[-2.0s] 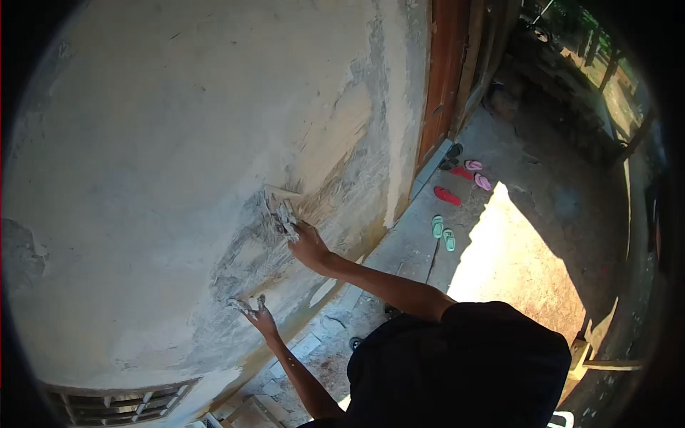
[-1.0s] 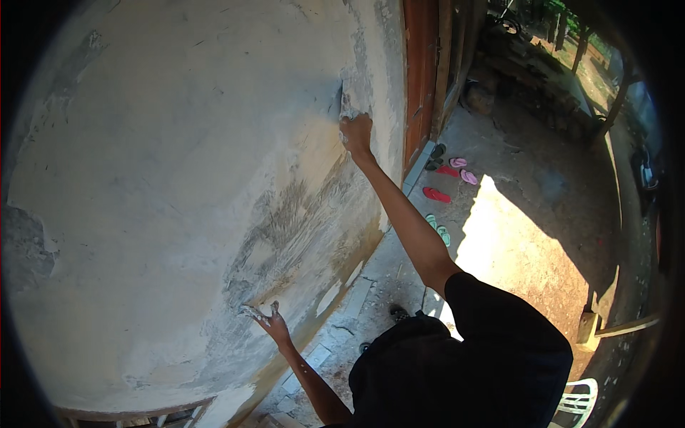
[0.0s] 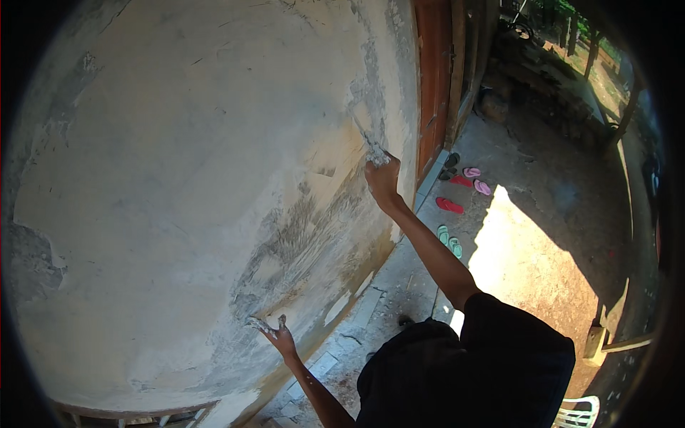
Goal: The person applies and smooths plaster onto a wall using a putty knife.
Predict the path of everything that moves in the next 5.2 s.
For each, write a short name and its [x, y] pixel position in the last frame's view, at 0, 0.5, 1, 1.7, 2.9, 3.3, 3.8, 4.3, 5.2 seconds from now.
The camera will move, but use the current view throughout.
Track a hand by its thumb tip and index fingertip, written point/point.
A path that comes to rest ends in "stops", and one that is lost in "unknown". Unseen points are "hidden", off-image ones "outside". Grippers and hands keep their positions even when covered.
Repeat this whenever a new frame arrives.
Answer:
plaster-covered rectangular trowel: [371, 148] [368, 144] [308, 228] [333, 221] [309, 261] [307, 212] [355, 155] [339, 200] [262, 272]
left hand: [282, 320]/[257, 321] [281, 319]/[255, 320] [280, 320]/[256, 321] [282, 321]/[256, 320] [286, 335]/[264, 328] [285, 336]/[265, 327] [284, 330]/[264, 323] [282, 323]/[266, 316] [282, 320]/[258, 316]
right hand: [370, 165]/[367, 161] [371, 166]/[374, 171] [326, 243]/[327, 227] [336, 236]/[336, 232] [310, 277]/[313, 270] [305, 231]/[308, 232] [352, 179]/[355, 188] [336, 225]/[339, 214] [265, 301]/[269, 288]

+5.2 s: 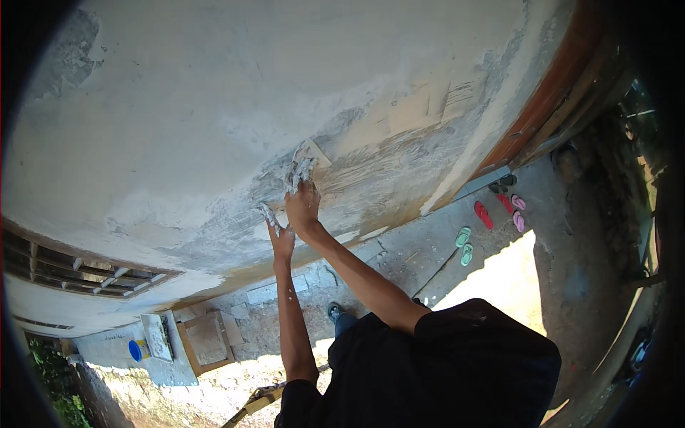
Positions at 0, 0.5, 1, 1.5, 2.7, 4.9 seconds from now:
plaster-covered rectangular trowel: [304, 165] [300, 164] [409, 157] [267, 211] [332, 188] [386, 146]
small putty knife with plaster: [277, 213] [276, 223] [279, 223] [261, 233] [268, 223] [269, 223]
left hand: [293, 222]/[271, 207] [289, 232]/[269, 213] [291, 235]/[271, 216] [270, 247]/[258, 232] [276, 234]/[262, 221] [272, 237]/[263, 225]
right hand: [290, 194]/[302, 184] [322, 172]/[329, 156] [407, 175]/[412, 166] [268, 234]/[272, 223] [326, 211]/[331, 205] [367, 175]/[378, 167]

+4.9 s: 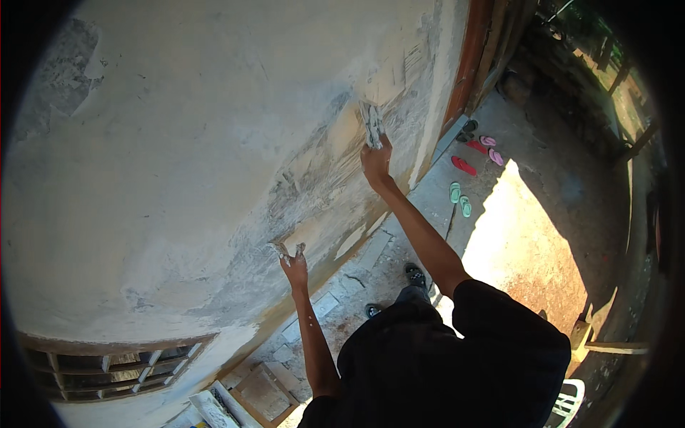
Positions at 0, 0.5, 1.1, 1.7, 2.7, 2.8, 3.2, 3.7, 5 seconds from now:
plaster-covered rectangular trowel: [371, 123] [371, 158] [327, 199] [343, 169] [416, 55] [382, 75] [429, 57] [385, 88] [363, 135]
small putty knife with plaster: [290, 241] [289, 242] [290, 241] [288, 241] [294, 233] [294, 235] [299, 228] [288, 242] [297, 234]
left hand: [299, 252]/[285, 245] [299, 254]/[286, 248] [298, 252]/[282, 244] [293, 250]/[284, 243] [302, 234]/[290, 233] [301, 238]/[289, 235] [308, 228]/[295, 229] [294, 241]/[283, 240] [305, 239]/[298, 232]
right hand: [366, 154]/[372, 145] [376, 177]/[379, 171] [335, 210]/[334, 202] [352, 180]/[351, 177] [410, 78]/[411, 80] [376, 99]/[377, 95] [418, 79]/[416, 79] [393, 108]/[389, 99] [367, 155]/[366, 144]

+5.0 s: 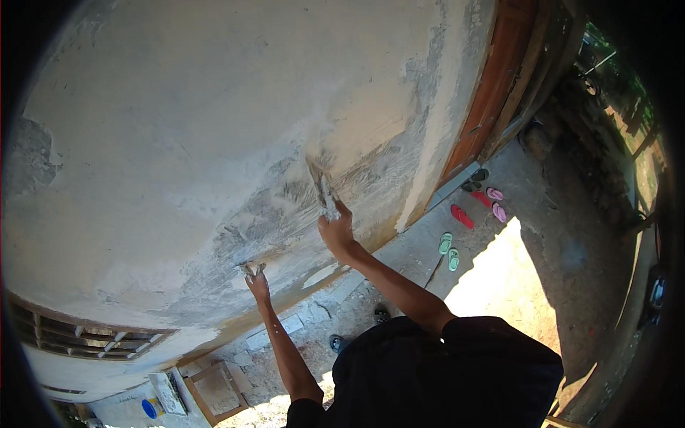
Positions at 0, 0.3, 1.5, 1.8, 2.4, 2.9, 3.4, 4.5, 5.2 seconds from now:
plaster-covered rectangular trowel: [323, 193] [325, 142] [366, 103] [359, 158] [357, 141] [370, 133] [338, 162] [354, 174] [267, 224]
right hand: [321, 215]/[325, 202] [305, 171]/[312, 160] [358, 128]/[359, 128] [354, 180]/[358, 167] [354, 158]/[355, 141] [374, 157]/[378, 144] [347, 191]/[352, 176] [351, 194]/[358, 187] [265, 252]/[270, 240]

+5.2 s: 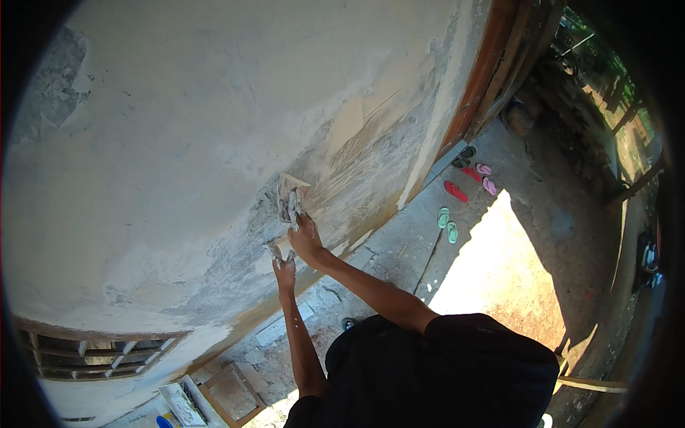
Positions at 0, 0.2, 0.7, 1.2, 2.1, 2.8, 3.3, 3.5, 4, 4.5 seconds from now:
plaster-covered rectangular trowel: [292, 200] [346, 166] [317, 182] [315, 182] [300, 156] [313, 170] [299, 201] [396, 122] [333, 190] [319, 184]
left hand: [292, 257]/[278, 250] [288, 266]/[279, 258] [292, 264]/[284, 255] [287, 266]/[281, 258] [286, 265]/[273, 252] [280, 263]/[281, 252] [283, 266]/[286, 253] [287, 268]/[291, 255] [279, 268]/[279, 256] [281, 265]/[282, 256]
right hand: [293, 229]/[296, 216] [339, 191]/[347, 181] [317, 206]/[326, 196] [313, 206]/[327, 192] [299, 187]/[306, 173] [318, 194]/[319, 185] [311, 223]/[313, 210] [379, 138]/[379, 139] [337, 212]/[340, 200] [316, 210]/[321, 201]

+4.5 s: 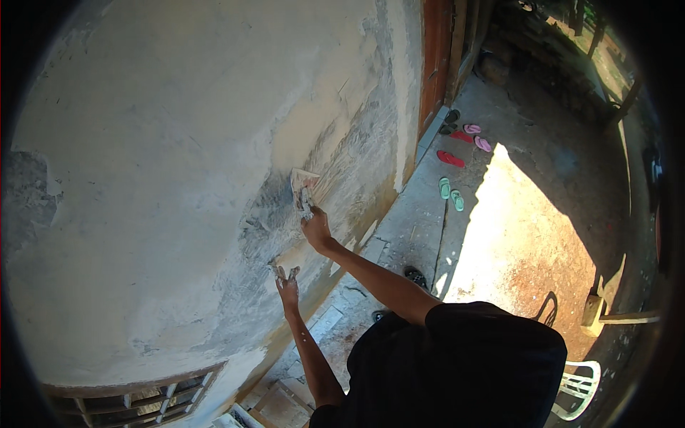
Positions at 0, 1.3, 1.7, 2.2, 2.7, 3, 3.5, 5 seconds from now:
plaster-covered rectangular trowel: [304, 192] [356, 86] [356, 122] [316, 197] [301, 199] [311, 165] [285, 209] [287, 238]
small putty knife with plaster: [286, 263] [284, 266] [282, 263] [299, 260] [279, 251] [279, 258] stops
left hand: [290, 277]/[288, 268] [292, 281]/[292, 267] [295, 277]/[293, 264] [313, 265]/[295, 263] [289, 252]/[279, 249] [289, 261]/[286, 256] [291, 274]/[278, 264] [294, 274]/[291, 262]
right hand: [308, 217]/[310, 208] [357, 108]/[359, 104] [363, 147]/[364, 137] [334, 218]/[326, 206] [315, 225]/[307, 212] [312, 197]/[307, 177] [287, 236]/[287, 226] [308, 256]/[310, 242]

